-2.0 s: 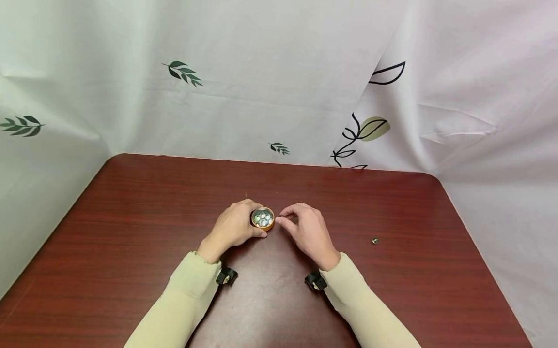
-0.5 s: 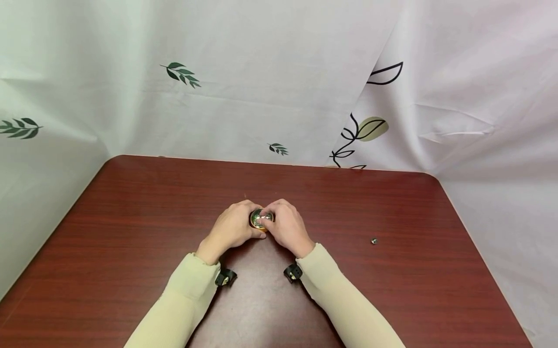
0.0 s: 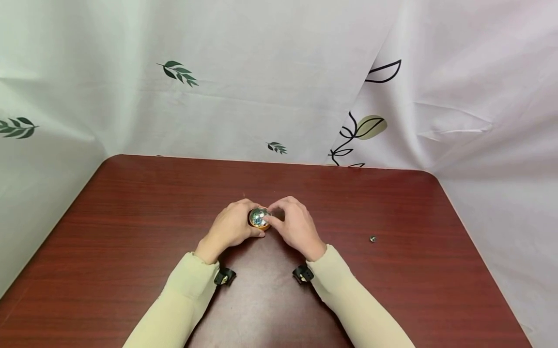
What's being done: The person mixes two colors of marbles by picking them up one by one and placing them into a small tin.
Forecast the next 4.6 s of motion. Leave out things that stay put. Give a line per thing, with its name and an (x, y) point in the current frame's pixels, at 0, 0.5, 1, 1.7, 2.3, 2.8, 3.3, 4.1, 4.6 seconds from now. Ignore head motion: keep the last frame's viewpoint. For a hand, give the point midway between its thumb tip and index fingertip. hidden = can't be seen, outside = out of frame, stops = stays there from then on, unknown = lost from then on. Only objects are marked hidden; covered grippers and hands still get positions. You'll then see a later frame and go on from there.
right hand: (262, 217) (282, 217) (310, 219) (351, 227) (368, 239) (371, 242) stops

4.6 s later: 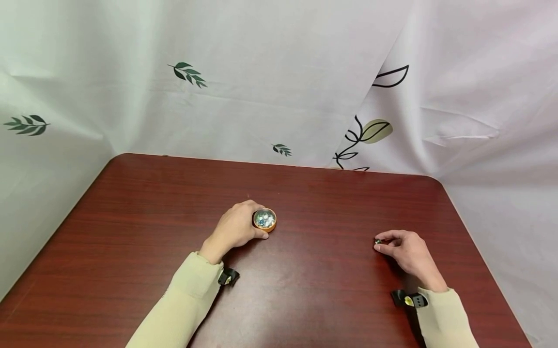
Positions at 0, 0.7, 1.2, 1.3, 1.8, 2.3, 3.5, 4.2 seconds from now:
green glass marble: (378, 242) (368, 236) (355, 230) (351, 230) (332, 225) (312, 224) (278, 216) (267, 216)
right hand: (375, 247) (364, 240) (352, 235) (348, 234) (327, 230) (305, 230) (270, 221) (261, 220)

